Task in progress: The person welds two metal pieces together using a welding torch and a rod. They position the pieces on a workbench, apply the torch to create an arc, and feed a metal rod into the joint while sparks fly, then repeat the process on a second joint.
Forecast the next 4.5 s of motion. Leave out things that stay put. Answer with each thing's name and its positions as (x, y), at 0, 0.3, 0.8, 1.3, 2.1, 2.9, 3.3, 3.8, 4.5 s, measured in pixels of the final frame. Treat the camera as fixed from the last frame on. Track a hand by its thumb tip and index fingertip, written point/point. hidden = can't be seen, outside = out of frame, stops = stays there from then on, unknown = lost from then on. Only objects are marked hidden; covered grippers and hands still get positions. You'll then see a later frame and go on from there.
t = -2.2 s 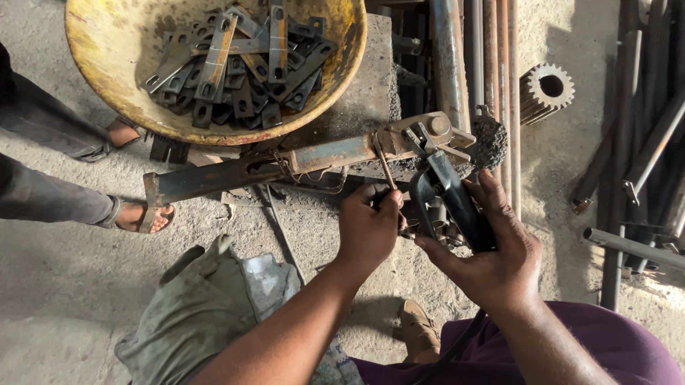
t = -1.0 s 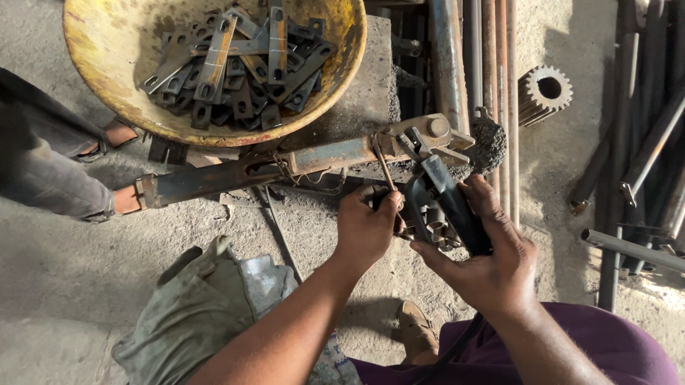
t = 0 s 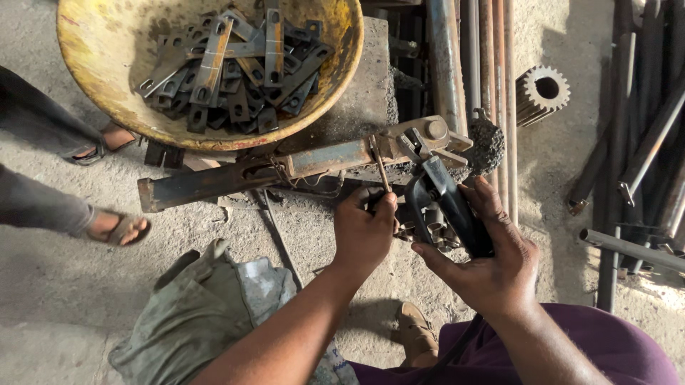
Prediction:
left hand: (395, 197)/(397, 205) (389, 195)/(390, 201) (392, 196)/(394, 205) (374, 194)/(380, 202) (379, 195)/(381, 207) (377, 196)/(379, 204) (376, 195)/(380, 205) (376, 194)/(378, 203) (377, 194)/(375, 196)
right hand: (420, 246)/(480, 178) (420, 246)/(484, 174) (419, 249)/(479, 178) (417, 245)/(480, 178) (416, 242)/(477, 175) (411, 245)/(470, 178) stops

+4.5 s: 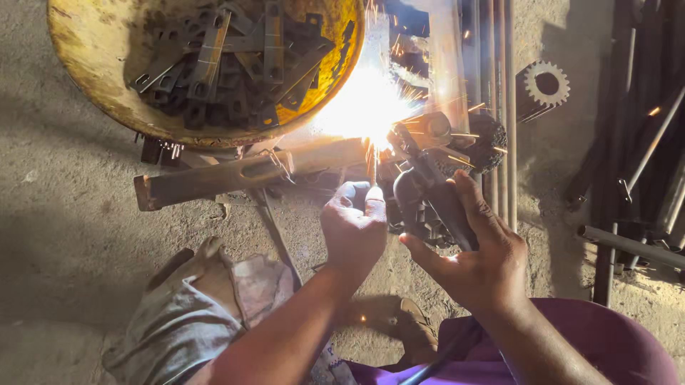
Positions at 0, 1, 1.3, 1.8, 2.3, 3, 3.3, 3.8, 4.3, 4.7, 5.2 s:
left hand: (376, 189)/(375, 191) (376, 187)/(377, 197) (377, 188)/(375, 192) (376, 186)/(372, 184) (378, 184)/(374, 182) (378, 188)/(375, 192) (375, 188)/(375, 191) (379, 188)/(373, 209) (380, 185)/(376, 206) (380, 189)/(374, 207) (379, 185)/(380, 197)
right hand: (411, 242)/(467, 172) (411, 232)/(468, 166) (406, 232)/(453, 171) (403, 232)/(461, 158) (404, 232)/(459, 157) (419, 225)/(470, 165) (412, 230)/(462, 162) (412, 230)/(466, 159) (415, 230)/(468, 158) (410, 227)/(458, 157) (406, 229)/(458, 157)

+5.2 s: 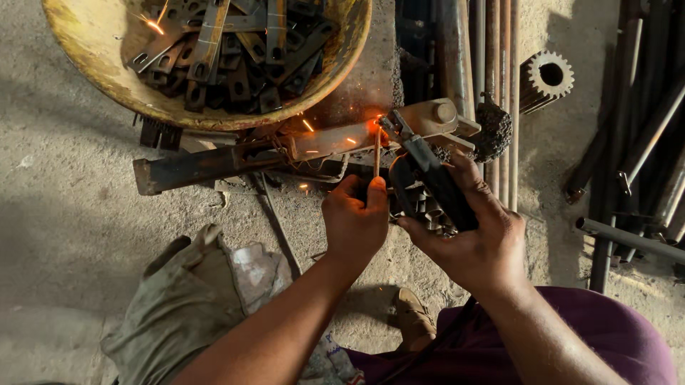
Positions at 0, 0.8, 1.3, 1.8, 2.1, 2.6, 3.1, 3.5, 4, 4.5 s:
black welding electrode holder: (430, 175) (429, 175) (434, 174) (436, 174) (433, 174) (433, 172) (426, 173) (434, 166) (445, 161) (418, 167)
left hand: (380, 179)/(380, 190) (380, 176)/(378, 199) (384, 177)/(381, 200) (380, 175)/(377, 198) (380, 175)/(378, 196) (381, 179)/(377, 194) (387, 175)/(388, 197) (389, 175)/(391, 196) (390, 193)/(387, 194) (387, 182)/(395, 182)
right hand: (405, 222)/(458, 150) (407, 223)/(465, 148) (410, 219)/(467, 147) (408, 216)/(467, 143) (411, 218)/(458, 147) (412, 217)/(459, 144) (404, 217)/(448, 149) (407, 214)/(447, 154) (425, 210)/(476, 144) (397, 214)/(439, 148)

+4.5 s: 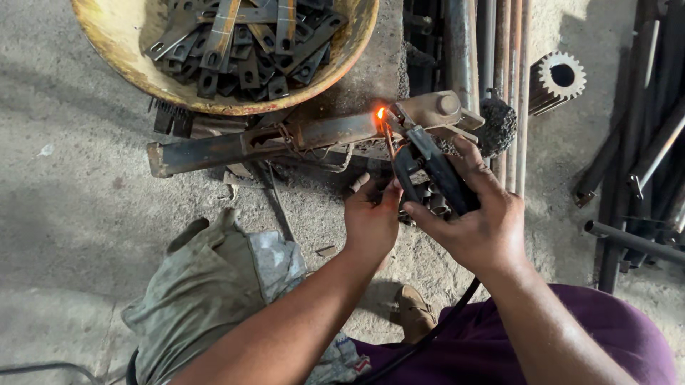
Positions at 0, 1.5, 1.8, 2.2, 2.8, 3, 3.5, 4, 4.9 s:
black welding electrode holder: (431, 163) (425, 159) (424, 159) (425, 159) (469, 154) (497, 152) (529, 153) (556, 177) (554, 232)
short metal rod: (389, 144) (388, 145) (391, 144) (395, 147) (403, 152) (399, 150) (399, 146) (408, 149) (437, 158)
left hand: (398, 179)/(405, 179) (399, 181)/(405, 188) (401, 183)/(406, 190) (399, 186)/(405, 187) (406, 183)/(407, 196) (408, 180)/(408, 193) (403, 170)/(403, 183) (410, 166)/(400, 180) (195, 76)/(165, 72)
right hand: (409, 209)/(454, 144) (407, 210)/(449, 136) (408, 209)/(441, 138) (404, 203)/(441, 139) (442, 180)/(482, 133) (521, 170)/(516, 131) (516, 196)/(535, 133) (532, 237)/(548, 171) (521, 246)/(594, 201)

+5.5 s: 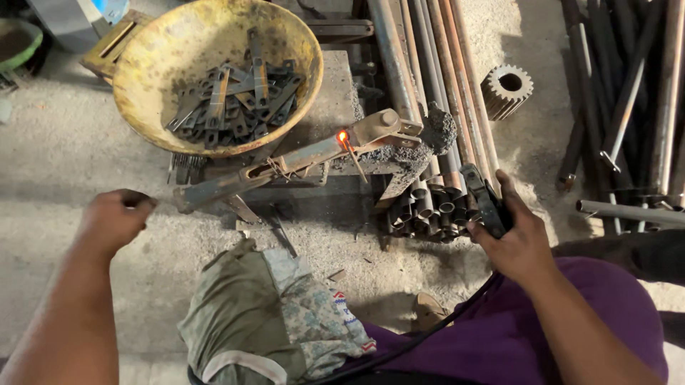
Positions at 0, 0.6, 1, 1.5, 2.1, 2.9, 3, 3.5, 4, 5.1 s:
black welding electrode holder: (485, 203) (491, 209) (476, 213) (478, 228) (482, 242) (487, 230) (486, 228) (526, 231) (544, 215) (489, 240)
short metal rod: (355, 161) (355, 161) (355, 161) (355, 161) (355, 161) (355, 161) (355, 161) hidden hidden (336, 141)
long welding electrode: hidden (165, 190) (37, 378) (257, 346) (396, 263) (380, 267) (376, 264) (434, 149) (461, 146) (404, 160)
left hand: (160, 203)/(151, 206) (167, 226)/(157, 235) (42, 361)/(28, 359) (156, 229)/(174, 218) (396, 272)/(394, 255) (387, 275)/(395, 257) (388, 271)/(393, 252) (354, 145)/(346, 135) (361, 146)/(344, 129) (348, 159)/(351, 173)
right hand: (472, 228)/(507, 172) (480, 234)/(513, 175) (465, 239)/(497, 177) (463, 247)/(493, 200) (467, 261)/(501, 195) (472, 250)/(501, 194) (470, 248)/(502, 186) (512, 262)/(487, 210) (507, 239)/(529, 201) (456, 257)/(457, 220)

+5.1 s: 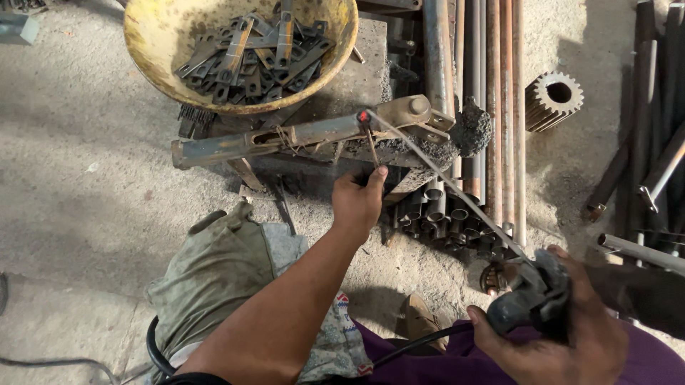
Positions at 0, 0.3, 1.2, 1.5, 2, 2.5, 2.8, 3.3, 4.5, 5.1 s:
black welding electrode holder: (532, 297) (523, 284) (516, 277) (517, 274) (518, 274) (505, 284) (497, 283) (477, 290) (481, 291) (484, 297)
long welding electrode: (447, 184) (443, 181) (438, 179) (439, 179) (441, 179) (432, 187) (426, 185) (413, 194) (414, 195) (419, 193)
left hand: (383, 169)/(382, 184) (379, 168)/(382, 173) (380, 165)/(379, 180) (380, 165)/(383, 177) (381, 164)/(383, 178) (381, 166)/(372, 173) (387, 167)/(387, 180) (389, 166)/(390, 179) (391, 169)/(389, 186) (389, 167)/(387, 184)
right hand: (486, 305)/(499, 267) (472, 298)/(550, 236) (468, 299)/(540, 233) (468, 300)/(536, 231) (467, 294)/(532, 228) (459, 306)/(526, 240) (454, 295)/(521, 235) (446, 298)/(496, 249) (449, 303)/(499, 250) (448, 307)/(505, 251)

